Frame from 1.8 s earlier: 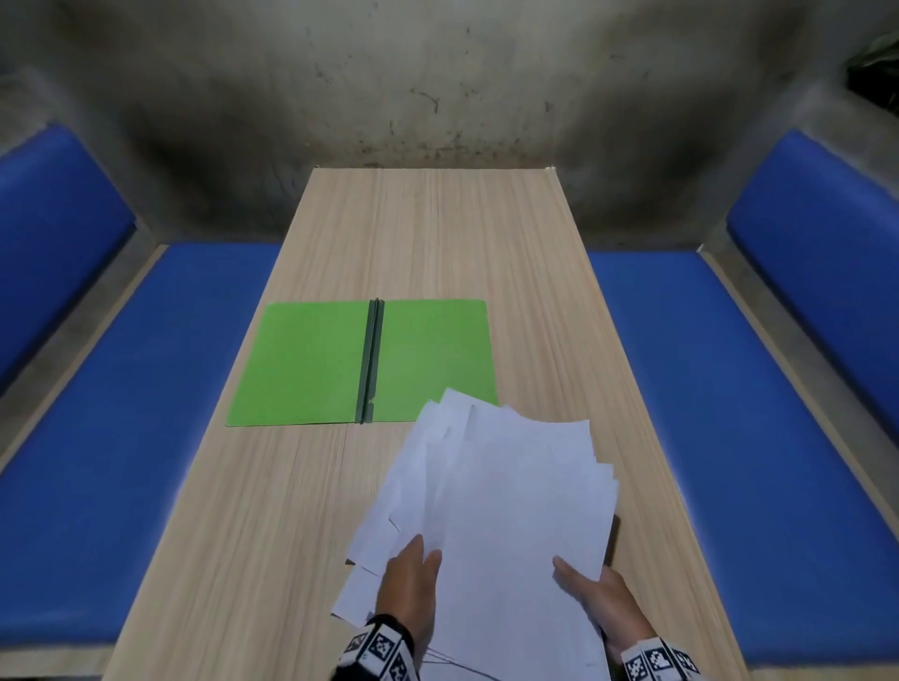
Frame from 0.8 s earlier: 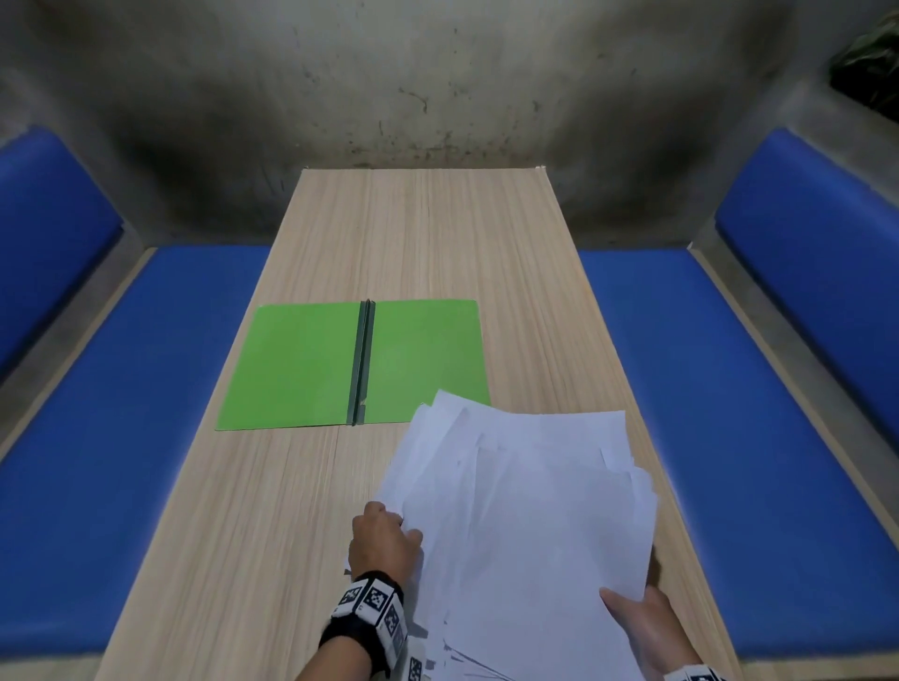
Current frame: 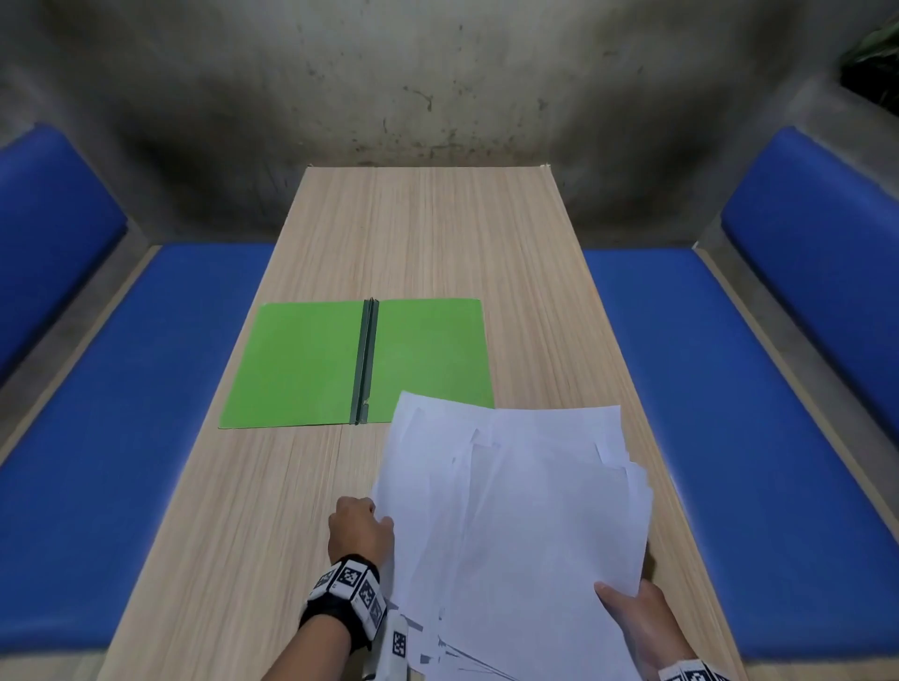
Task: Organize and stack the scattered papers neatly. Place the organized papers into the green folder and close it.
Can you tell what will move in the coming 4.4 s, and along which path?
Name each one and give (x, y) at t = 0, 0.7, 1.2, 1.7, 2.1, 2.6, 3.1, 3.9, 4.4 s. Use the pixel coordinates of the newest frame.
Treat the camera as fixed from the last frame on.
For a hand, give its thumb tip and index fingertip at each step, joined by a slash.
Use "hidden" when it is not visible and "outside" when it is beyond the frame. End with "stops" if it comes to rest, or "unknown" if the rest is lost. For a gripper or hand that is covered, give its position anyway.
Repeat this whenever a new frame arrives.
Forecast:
stack of white papers: (514, 538) (492, 536) (498, 532) (501, 542) (524, 537) (529, 533) (453, 542) (470, 532) (461, 432)
left hand: (382, 521)/(369, 525) (324, 516)/(322, 517) (245, 467)/(255, 455) (425, 573)/(427, 561) (378, 553)/(327, 537) (378, 557)/(388, 552) (411, 568)/(408, 547) (415, 545)/(411, 524) (384, 453)/(373, 438)
right hand: (594, 586)/(593, 570) (582, 582)/(579, 565) (558, 573)/(554, 557) (569, 527)/(550, 542) (568, 566)/(566, 549) (576, 562)/(576, 545) (515, 564)/(505, 532) (510, 563)/(512, 531) (517, 486)/(531, 462)

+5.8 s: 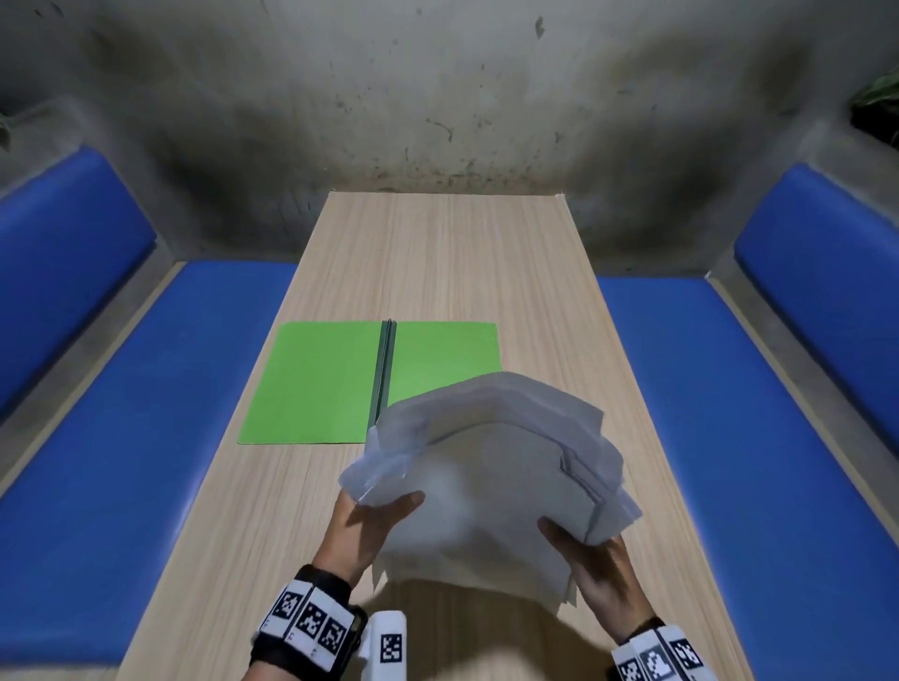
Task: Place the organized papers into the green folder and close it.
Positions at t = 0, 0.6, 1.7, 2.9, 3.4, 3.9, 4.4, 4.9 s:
stack of white papers: (485, 484) (484, 485) (494, 497) (488, 525) (493, 536) (471, 544) (482, 527) (488, 508)
left hand: (425, 497)/(415, 460) (424, 505)/(411, 464) (428, 504)/(419, 458) (423, 510)/(411, 477) (427, 505)/(447, 446) (411, 537)/(406, 492) (415, 509)/(413, 474) (421, 497)/(422, 459)
right hand: (539, 523)/(556, 482) (543, 520)/(555, 486) (562, 521)/(567, 496) (561, 526)/(560, 507) (562, 524)/(564, 493) (554, 541)/(545, 518) (556, 532)/(555, 508) (568, 511)/(569, 502)

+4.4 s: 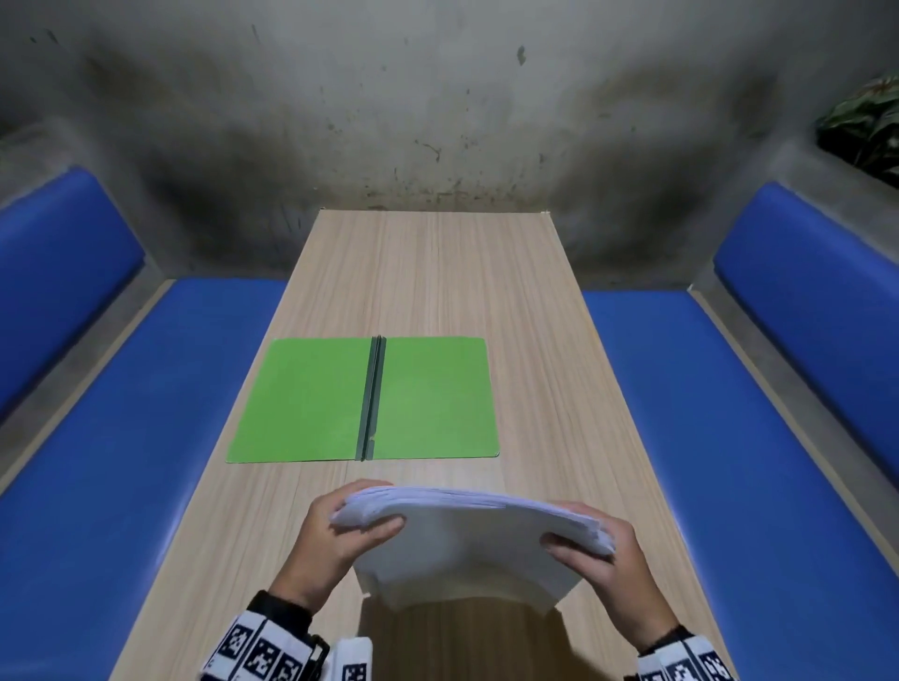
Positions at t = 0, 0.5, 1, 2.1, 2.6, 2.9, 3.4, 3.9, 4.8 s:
stack of white papers: (469, 541) (476, 522) (481, 490) (469, 534) (452, 485) (461, 531) (465, 541) (464, 543) (478, 544)
left hand: (403, 525)/(401, 490) (409, 512)/(410, 474) (408, 481)/(410, 454) (392, 510)/(391, 490) (400, 522)/(391, 507) (392, 553)/(392, 542) (384, 545)/(386, 537) (374, 509)/(373, 504) (483, 518)/(443, 484)
right hand: (542, 544)/(541, 520) (553, 523)/(554, 514) (559, 507)/(562, 509) (609, 562)/(578, 526) (510, 538)/(509, 537) (512, 566)/(520, 541) (526, 560)/(529, 529) (531, 551)/(528, 535) (533, 548)/(529, 536)

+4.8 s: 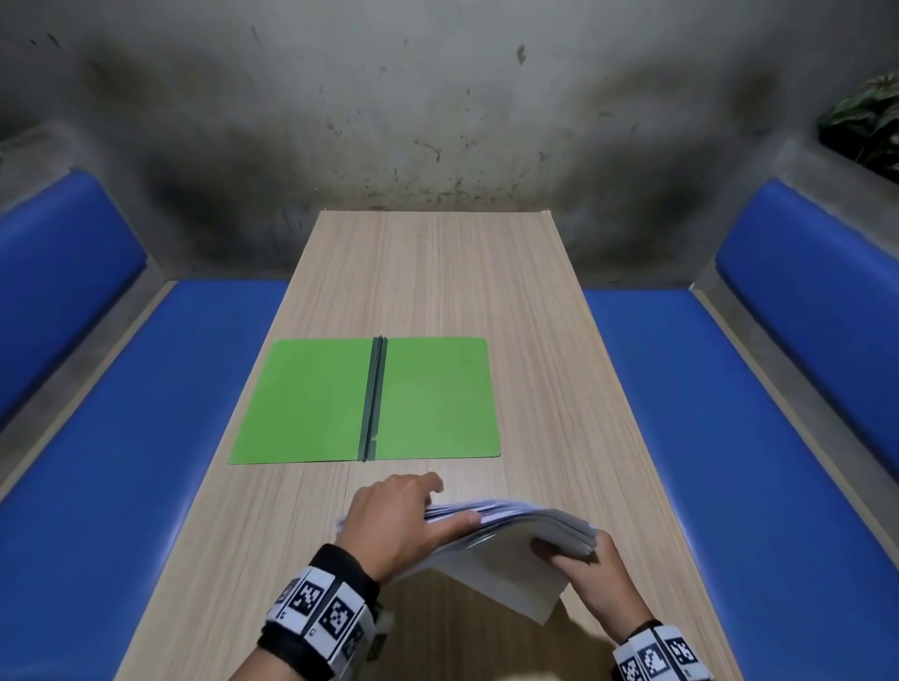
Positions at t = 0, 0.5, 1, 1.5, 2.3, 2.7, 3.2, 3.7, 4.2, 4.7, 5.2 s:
stack of white papers: (480, 545) (469, 530) (476, 538) (467, 560) (470, 529) (472, 525) (453, 557) (484, 526) (470, 508) (478, 483) (486, 459)
green folder: (374, 397) (374, 397) (374, 397) (374, 397) (374, 397) (374, 397) (374, 397) (374, 397) (374, 397) (371, 395) (373, 432)
left hand: (484, 518)/(445, 484) (378, 515)/(365, 526) (394, 549)/(417, 536) (401, 547)/(414, 540) (383, 541)/(383, 501) (381, 537)/(392, 514) (405, 493)/(412, 492) (404, 495)/(342, 434) (434, 540)/(423, 521) (333, 425)/(302, 411) (340, 476)/(307, 452)
right hand: (535, 548)/(532, 536) (542, 526)/(539, 534) (559, 509)/(545, 496) (582, 495)/(562, 500) (535, 563)/(540, 527) (551, 542)/(542, 511) (552, 545)/(533, 532) (550, 565)/(543, 559) unknown

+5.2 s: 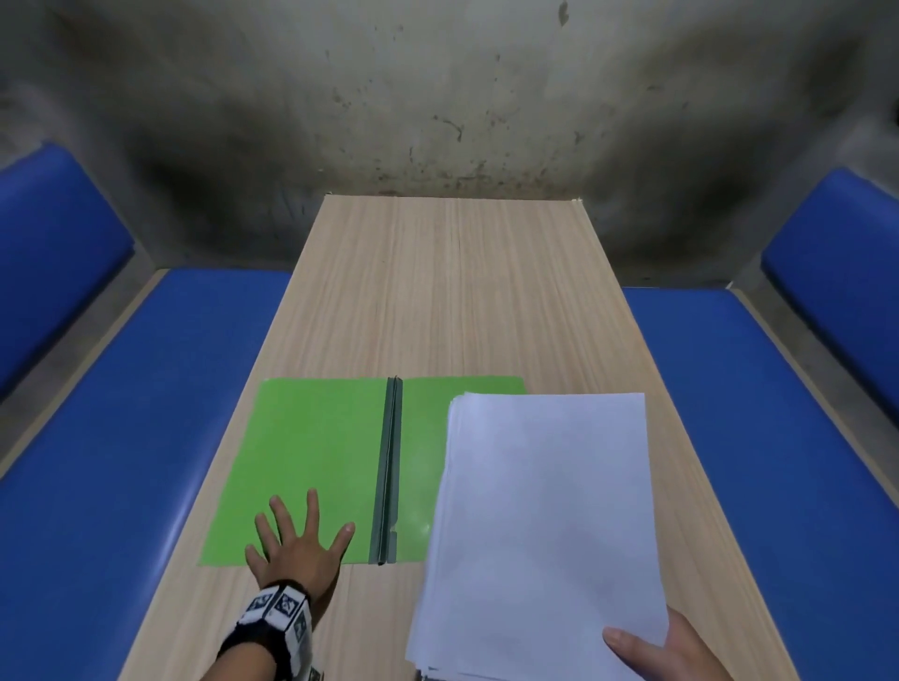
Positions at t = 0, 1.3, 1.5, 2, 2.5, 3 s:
stack of white papers: (544, 534) (470, 567) (470, 566) (472, 565) (564, 529) (542, 462)
green folder: (389, 469) (380, 579) (385, 576) (398, 628) (487, 574) (468, 509)
left hand: (350, 521)/(310, 488) (284, 641)/(188, 637) (259, 652)/(176, 643) (375, 605)/(365, 591) outside/(443, 657) (420, 622)/(418, 550)
right hand: (607, 620)/(617, 543) (546, 616)/(556, 589) (550, 629)/(564, 601) (546, 636)/(567, 585) (577, 623)/(586, 575) (536, 611)/(526, 549)

